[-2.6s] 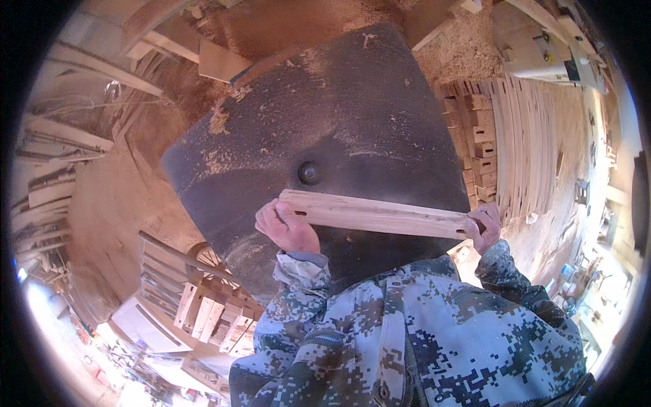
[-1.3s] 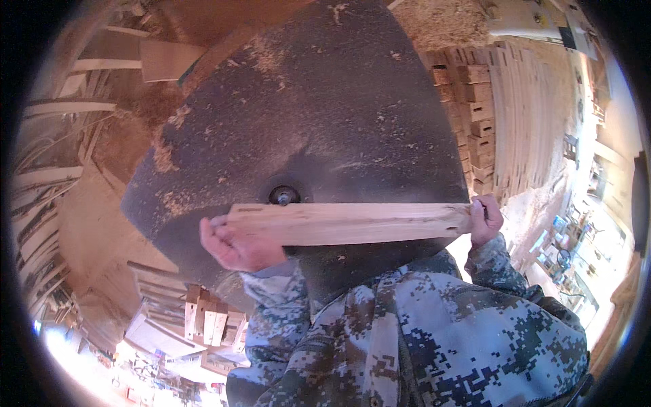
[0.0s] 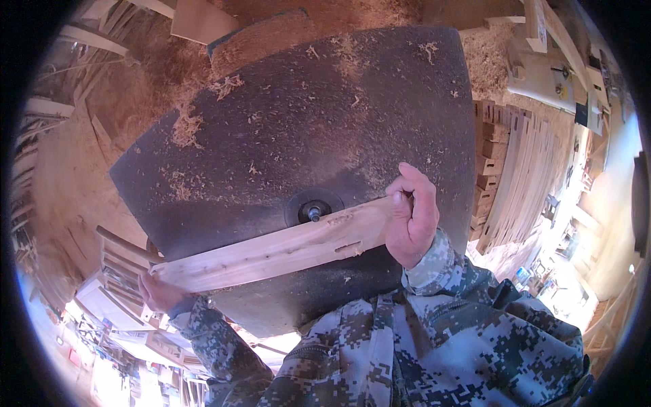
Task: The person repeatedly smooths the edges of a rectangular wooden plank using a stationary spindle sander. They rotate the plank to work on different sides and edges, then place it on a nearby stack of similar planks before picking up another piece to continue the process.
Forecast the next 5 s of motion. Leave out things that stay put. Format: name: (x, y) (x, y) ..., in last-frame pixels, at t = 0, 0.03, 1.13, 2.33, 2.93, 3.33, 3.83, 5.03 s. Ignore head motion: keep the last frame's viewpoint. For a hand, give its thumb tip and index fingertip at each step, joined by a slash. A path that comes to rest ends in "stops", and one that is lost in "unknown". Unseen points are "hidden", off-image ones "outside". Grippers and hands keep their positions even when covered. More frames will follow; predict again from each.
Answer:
slotted wooden plank: (280, 251) (279, 251) (267, 266) (252, 267) (263, 253) (265, 266) (262, 267) (209, 387)
left hand: (142, 276)/(143, 268) (143, 278)/(145, 270) (157, 301)/(157, 294) (176, 306)/(179, 300) (161, 278)/(169, 276) (160, 289)/(160, 282) (152, 292)/(150, 284) outside
right hand: (401, 195)/(400, 168) (400, 194)/(399, 167) (382, 199)/(379, 168) (337, 241)/(329, 226) (359, 226)/(367, 212) (367, 240)/(376, 221) (365, 241)/(374, 223) (307, 314)/(297, 309)

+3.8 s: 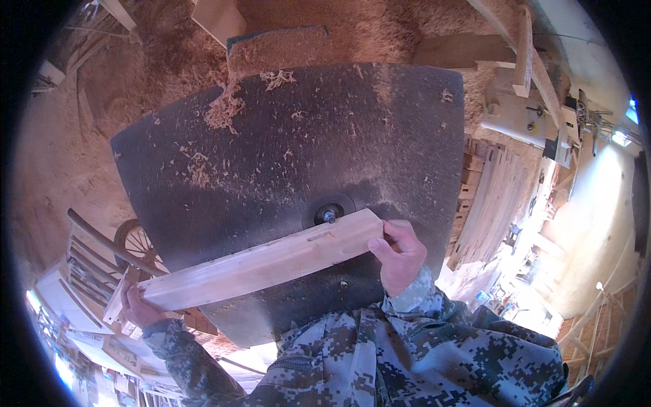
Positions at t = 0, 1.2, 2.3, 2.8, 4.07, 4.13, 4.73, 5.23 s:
slotted wooden plank: (262, 266) outside (470, 287) (443, 286) (406, 246) (405, 246) (406, 246) (399, 257)
left hand: (129, 288)/(126, 279) outside (494, 294)/(495, 282) (436, 262)/(434, 242) (417, 241)/(413, 241) (417, 242)/(413, 241) (418, 248)/(413, 246) (407, 255)/(403, 253)
right hand: (368, 242)/(376, 226) (313, 310)/(310, 302) (406, 282)/(399, 260) (422, 288)/(426, 259) (420, 271)/(435, 252) (420, 271)/(434, 252) (418, 273)/(434, 254) (413, 279)/(427, 258)

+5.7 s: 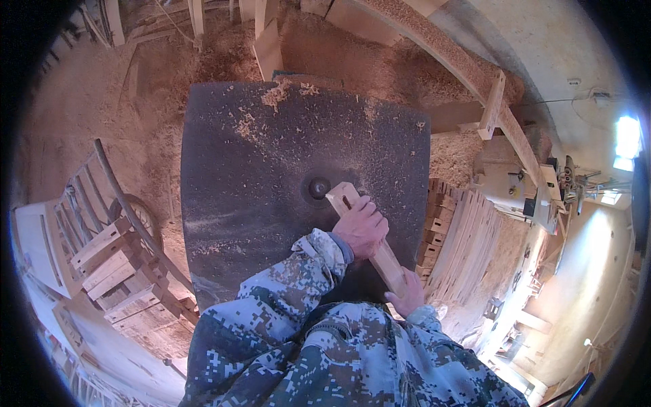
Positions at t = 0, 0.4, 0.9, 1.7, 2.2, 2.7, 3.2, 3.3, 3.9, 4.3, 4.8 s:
slotted wooden plank: (372, 242) (369, 240) (359, 244) (353, 266) (443, 231) (438, 223) (436, 235) stops
slotted wooden plank: hidden hidden hidden hidden hidden hidden hidden hidden (168, 283) (168, 283) (185, 306)
left hand: (382, 235)/(379, 231) (378, 226)/(374, 224) (369, 228)/(363, 230) (305, 249)/(310, 235) (294, 297)/(304, 284) (302, 321)/(307, 310) (299, 336)/(298, 327) (302, 332)/(303, 325) (210, 304)/(208, 300) (202, 293)/(205, 291) (189, 317)/(195, 319)
right hand: (387, 296)/(401, 268) (383, 287)/(396, 265) (379, 290)/(390, 266) (358, 283)/(366, 267) (419, 266)/(442, 254) (409, 266)/(427, 246) (403, 282)/(421, 267) (407, 282)/(423, 268) (405, 289)/(408, 272) (404, 299)/(406, 281) (393, 306)/(395, 289)

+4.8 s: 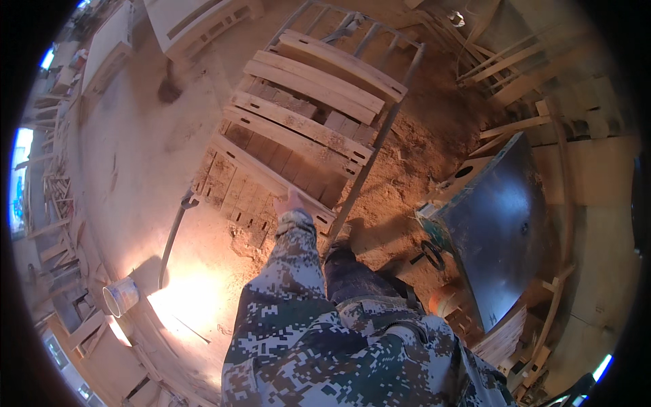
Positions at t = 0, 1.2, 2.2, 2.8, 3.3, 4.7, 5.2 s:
slotted wooden plank: (273, 182) (473, 276) (470, 259) (481, 271) (488, 266) (490, 251) (495, 254)
left hand: (291, 190)/(279, 199) (458, 287)/(477, 273) (476, 269)/(491, 271) (485, 255)/(496, 255) (507, 256)/(503, 255) (510, 242)/(507, 238) (512, 249)/(512, 245)
right hand: (441, 337)/(448, 326) (493, 303)/(495, 286) (460, 296)/(482, 284) (475, 288)/(493, 275) (476, 292)/(494, 282) (476, 282)/(494, 271) (481, 287)/(495, 277)

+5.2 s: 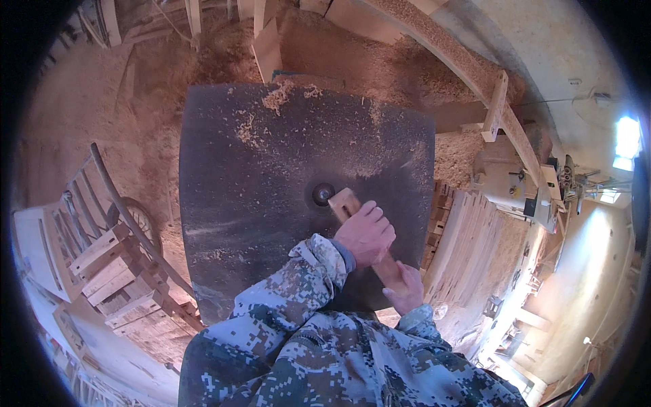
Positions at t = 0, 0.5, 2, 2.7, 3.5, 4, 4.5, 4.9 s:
slotted wooden plank: (372, 247) (370, 242) (342, 264) (345, 251) (327, 220) (295, 219) (275, 226) (273, 227)
left hand: (385, 241)/(383, 236) (378, 236)/(378, 231) (268, 202)/(260, 187) (281, 177)/(274, 164) (186, 151)/(181, 147) (144, 176)/(142, 173) (125, 208)/(134, 208) (129, 217)/(137, 211)
right hand: (384, 290)/(397, 262) (380, 284)/(395, 262) (399, 305)/(411, 289) (397, 307)/(406, 290) (411, 245)/(416, 226) (393, 224)/(399, 196) (374, 211)/(378, 179) (373, 207)/(376, 176)

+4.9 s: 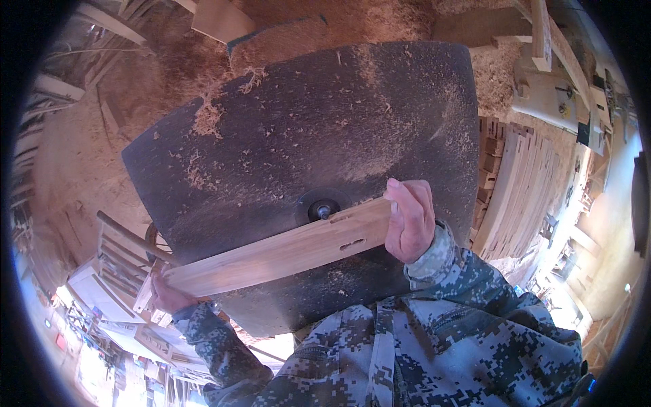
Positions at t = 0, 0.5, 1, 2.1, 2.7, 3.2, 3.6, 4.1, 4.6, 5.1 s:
slotted wooden plank: (283, 253) (276, 262) (267, 263) (301, 276) (303, 268) (292, 257) (277, 258) (269, 258) (240, 275) (390, 269)
left hand: (155, 275)/(160, 262) (157, 286)/(161, 278) (155, 289)/(160, 279) (157, 274)/(153, 259) (160, 268)/(167, 265) (165, 269)/(174, 265) (156, 275)/(165, 269) (150, 278)/(160, 269) (159, 312)/(162, 302) (325, 344)/(320, 335)
right hand: (397, 208)/(390, 181) (387, 217)/(382, 198) (367, 218)/(358, 198) (430, 240)/(426, 226) (418, 249)/(416, 227) (395, 244)/(399, 230) (384, 240)/(388, 223) (378, 238)/(381, 218) (322, 252)/(322, 234) (406, 225)/(398, 213)

